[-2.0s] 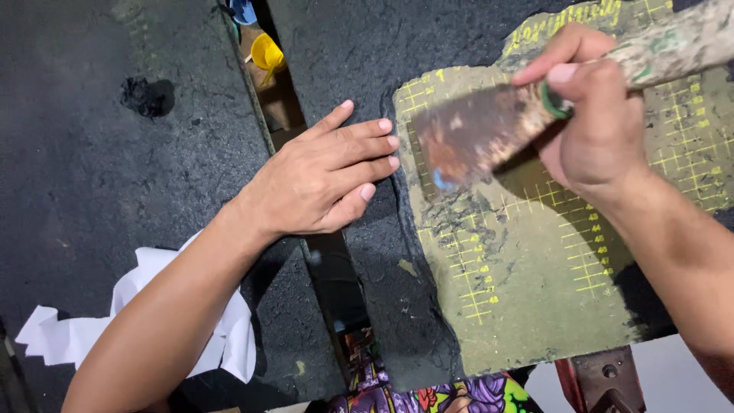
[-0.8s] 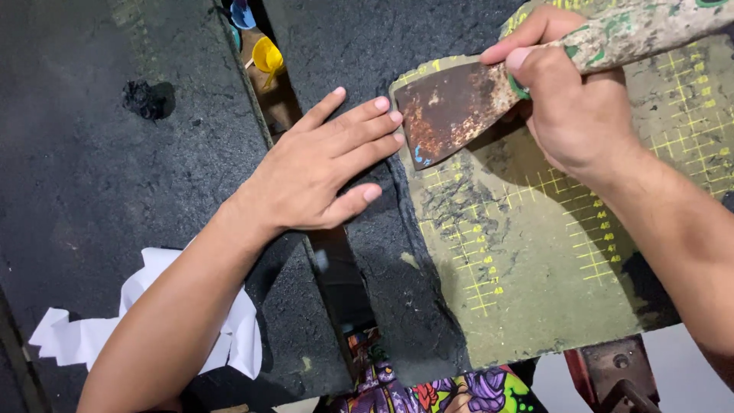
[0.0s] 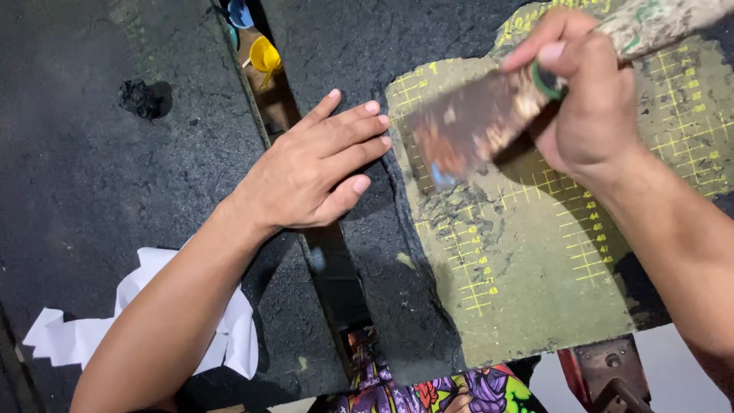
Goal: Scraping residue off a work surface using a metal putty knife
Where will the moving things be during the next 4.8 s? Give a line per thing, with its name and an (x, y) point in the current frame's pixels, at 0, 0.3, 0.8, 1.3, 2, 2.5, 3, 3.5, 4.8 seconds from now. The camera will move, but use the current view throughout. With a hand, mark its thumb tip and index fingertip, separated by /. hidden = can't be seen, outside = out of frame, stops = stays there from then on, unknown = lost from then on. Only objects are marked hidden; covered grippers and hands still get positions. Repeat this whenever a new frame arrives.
rusty metal putty knife: (548, 80) (520, 81) (533, 125) (605, 134) (553, 159) (534, 194) (546, 207) (537, 200) (537, 114)
left hand: (363, 175)/(389, 143) (363, 169)/(388, 143) (360, 163)/(381, 146) (397, 294)/(435, 238) (398, 283)/(415, 247) (394, 283)/(414, 250) (390, 280)/(410, 250) (390, 278)/(409, 252) (383, 233)/(406, 188)
right hand: (543, 57)/(520, 74) (510, 67)/(487, 73) (509, 126)/(483, 130) (602, 101)/(562, 124) (539, 148)/(523, 158) (521, 183)/(499, 179) (520, 222)/(501, 220) (523, 197)/(510, 201) (532, 96)/(519, 110)

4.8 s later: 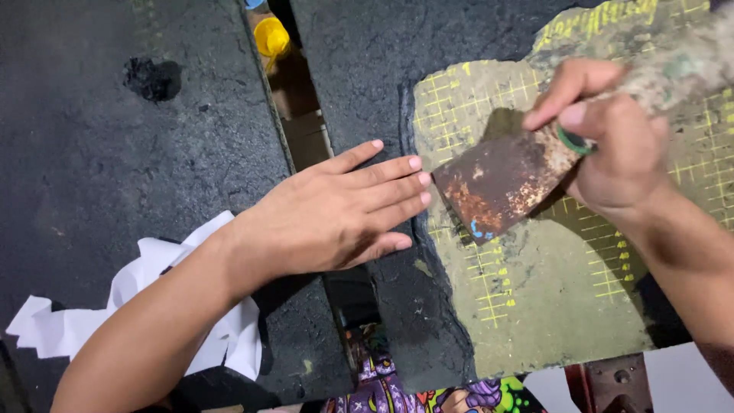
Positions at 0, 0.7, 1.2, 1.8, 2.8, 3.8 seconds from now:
rusty metal putty knife: (573, 132) (566, 152) (559, 163) (563, 165) (652, 124) (587, 268)
left hand: (406, 245)/(430, 198) (395, 239)/(418, 204) (395, 234)/(416, 204) (399, 237)/(414, 209) (417, 266)/(432, 243) (437, 340)/(457, 294)
right hand: (570, 113)/(555, 126) (541, 153)/(525, 156) (537, 156)/(526, 159) (542, 169)/(524, 173) (690, 90)/(646, 84) (578, 258)/(567, 246)

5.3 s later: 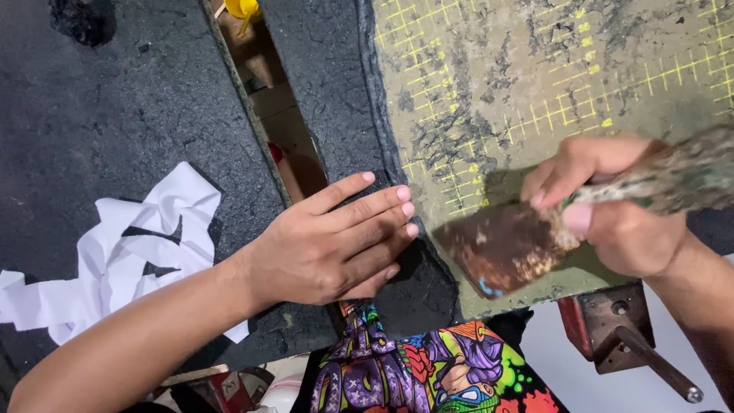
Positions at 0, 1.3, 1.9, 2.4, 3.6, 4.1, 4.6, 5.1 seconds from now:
rusty metal putty knife: (579, 212) (558, 210) (658, 218) (637, 309) (618, 264) (604, 282) (597, 282) (605, 275)
left hand: (398, 267)/(415, 232) (388, 269)/(404, 236) (430, 367)/(470, 290) (447, 353)/(459, 290) (445, 375)/(468, 306) (433, 364)/(456, 306) (417, 356)/(447, 317) (434, 342)/(457, 287)
right hand: (562, 211)/(550, 206) (544, 204)/(540, 201) (678, 194)/(625, 196) (635, 310)/(604, 293) (612, 251)/(589, 240) (592, 284)/(566, 275) (593, 279)/(566, 267) (604, 273)/(577, 252)

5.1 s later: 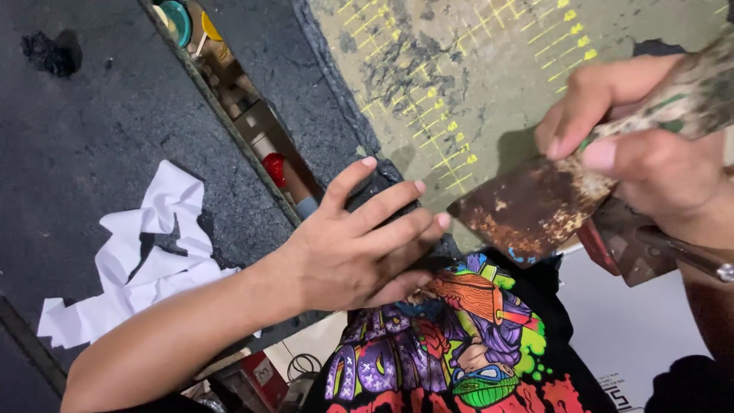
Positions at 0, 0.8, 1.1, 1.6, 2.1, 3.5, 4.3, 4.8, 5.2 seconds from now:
rusty metal putty knife: (596, 161) (610, 171) (609, 171) (602, 170) (612, 211) (579, 268) (577, 235) (637, 186) (633, 196)
left hand: (432, 278)/(445, 218) (447, 285)/(461, 226) (443, 284)/(447, 238) (432, 278)/(439, 242) (437, 284)/(466, 263) (440, 307)/(455, 249) (429, 316)/(444, 263) (446, 295)/(461, 240) (440, 286)/(453, 244)
right hand: (591, 155)/(564, 148) (613, 169)/(570, 175) (607, 172)/(561, 171) (588, 172)/(554, 170) (600, 229)/(596, 221) (554, 294)/(572, 269) (551, 272)/(565, 246) (674, 159)/(596, 200) (655, 199)/(595, 202)

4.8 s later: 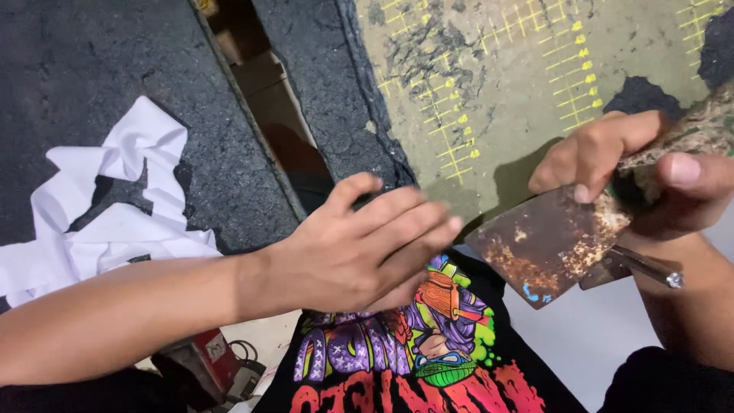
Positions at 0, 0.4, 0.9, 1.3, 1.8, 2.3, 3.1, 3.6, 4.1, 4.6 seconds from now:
rusty metal putty knife: (625, 189) (615, 200) (612, 197) (619, 219) (628, 245) (622, 258) (593, 200) (607, 251) (593, 239) (583, 246)
left hand: (429, 277)/(451, 227) (421, 270)/(439, 231) (424, 248)/(428, 241) (403, 248)/(433, 236) (412, 244)/(428, 221) (410, 263)/(427, 244) (413, 249)/(472, 219) (403, 263)/(458, 239) (397, 260)/(447, 232) (388, 255)/(442, 236)
right hand: (665, 167)/(584, 200) (637, 202)/(578, 204) (642, 207)/(563, 199) unknown

